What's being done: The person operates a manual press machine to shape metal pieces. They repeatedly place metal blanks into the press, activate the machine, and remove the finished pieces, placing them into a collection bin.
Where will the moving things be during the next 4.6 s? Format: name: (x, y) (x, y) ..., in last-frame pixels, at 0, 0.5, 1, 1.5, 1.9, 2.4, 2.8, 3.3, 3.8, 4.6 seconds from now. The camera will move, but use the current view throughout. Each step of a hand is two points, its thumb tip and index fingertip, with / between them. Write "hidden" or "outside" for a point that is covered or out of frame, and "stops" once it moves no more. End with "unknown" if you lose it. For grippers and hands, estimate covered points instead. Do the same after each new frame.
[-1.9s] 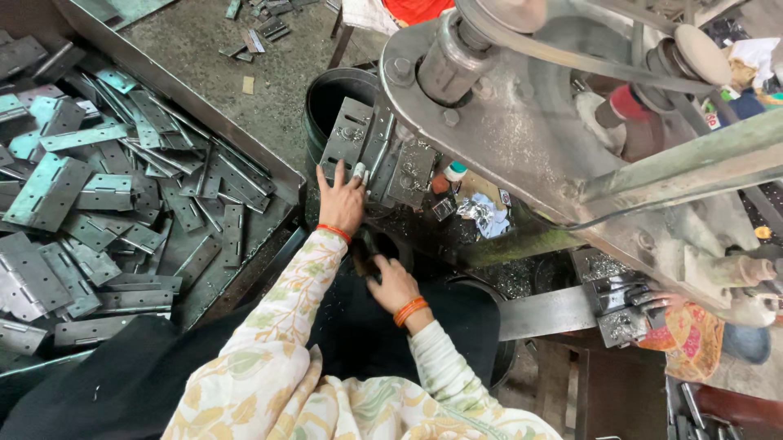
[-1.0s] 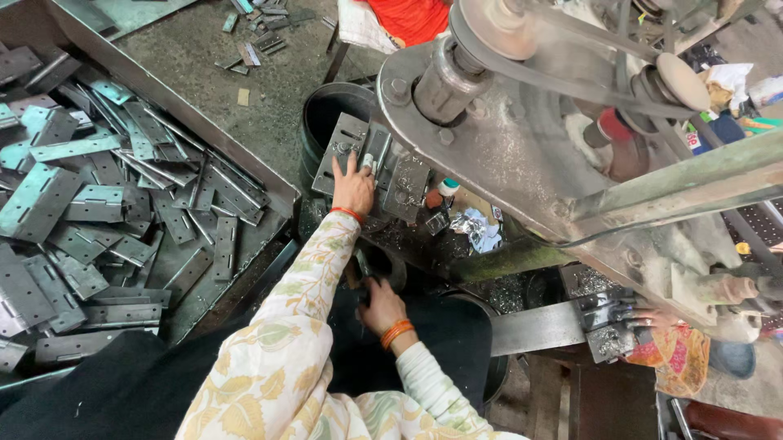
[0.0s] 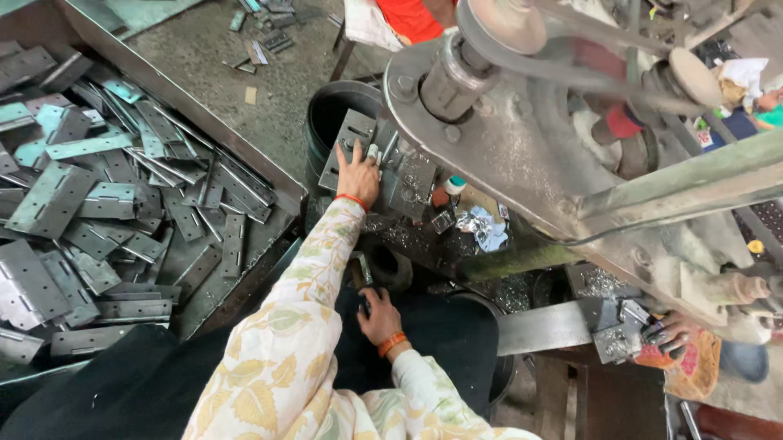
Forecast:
small steel hinge: (387, 149) (378, 180) (373, 209) (379, 197) (377, 177) (377, 175) (379, 163) (382, 151) (384, 144) (383, 138)
bent metal lever with dark grip: (365, 270) (373, 247) (379, 242) (371, 249) (374, 244) (368, 260) (365, 270) (369, 257) (369, 253) (364, 251)
left hand: (376, 173)/(373, 167) (359, 214)/(361, 195) (357, 225)/(355, 210) (343, 198)/(334, 172) (361, 209)/(364, 193) (366, 202)/(366, 182) (368, 192)/(368, 174) (376, 178)/(374, 167) (376, 180)/(374, 167) (275, 214)/(264, 193)
right hand: (359, 307)/(361, 292) (371, 277)/(376, 258) (385, 257)/(396, 236) (401, 221)/(406, 214) (376, 260)/(381, 235) (365, 297)/(371, 275) (362, 306)/(364, 287) (368, 292)/(374, 268) stops

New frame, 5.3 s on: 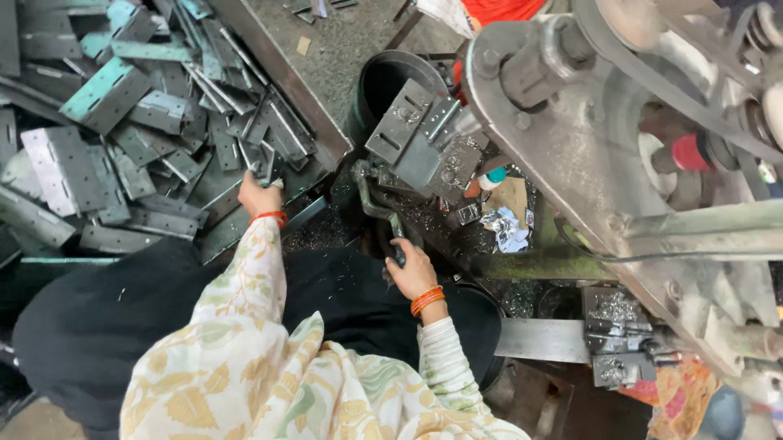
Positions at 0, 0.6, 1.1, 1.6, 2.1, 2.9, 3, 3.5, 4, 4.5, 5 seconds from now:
small steel hinge: (266, 165) (421, 163) (428, 146) (425, 143) (429, 147) (435, 131) (433, 124) (441, 128) (420, 166) (405, 190) (433, 177)
bent metal lever with dark grip: (395, 225) (398, 238) (393, 238) (392, 234) (389, 243) (392, 235) (393, 224) (387, 244) (400, 227) (411, 220) (405, 225)
left hand: (279, 180)/(258, 164) (407, 202)/(418, 180) (407, 191)/(428, 168) (406, 176)/(404, 165) (408, 173)/(412, 157) (415, 163)/(416, 148) (415, 160)/(414, 149) (425, 154)/(424, 141) (389, 199)/(395, 184) (390, 195)/(391, 182) (392, 167)/(396, 138)
right hand: (388, 259)/(395, 241) (387, 264)/(396, 239) (378, 278)/(391, 254) (385, 267)/(393, 247) (376, 279)/(386, 259) (380, 269)/(390, 249) (386, 261)/(396, 241) (373, 282)/(380, 265) (387, 255)/(397, 237) (411, 236)/(424, 221) (437, 204)/(446, 195)

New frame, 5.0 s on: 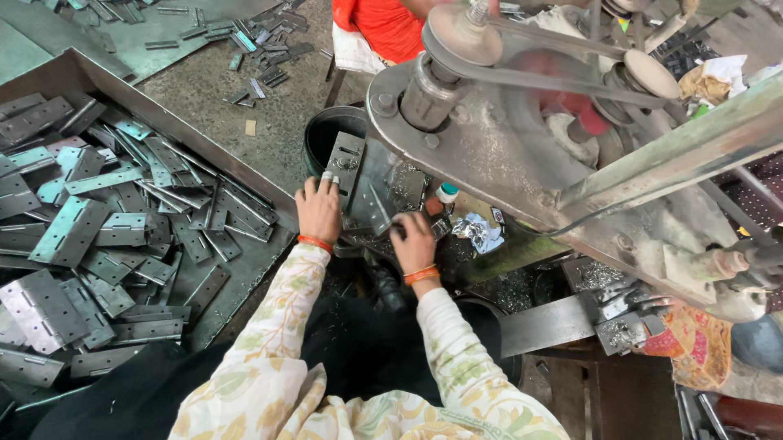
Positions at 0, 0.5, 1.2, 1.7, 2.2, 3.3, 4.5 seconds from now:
small steel hinge: (378, 207) (370, 189) (370, 174) (370, 161) (374, 156) (369, 151) (369, 151)
small steel hinge: (206, 291) (206, 291) (206, 291) (206, 291) (206, 291) (207, 285) (223, 263)
bent metal lever with dark grip: (371, 258) (369, 261) (363, 274) (364, 271) (365, 264) (358, 260) (361, 260)
left hand: (342, 210)/(336, 183) (359, 218)/(360, 205) (362, 200)/(360, 187) (369, 191)/(368, 179) (370, 190)/(367, 183) (229, 270)/(222, 250) (244, 271)/(225, 246)
right hand: (394, 229)/(398, 218) (371, 299)/(377, 272) (362, 313)/(365, 290) (366, 307)/(366, 286) (369, 302)/(374, 280) (363, 290)/(363, 273) (364, 290)/(365, 273)

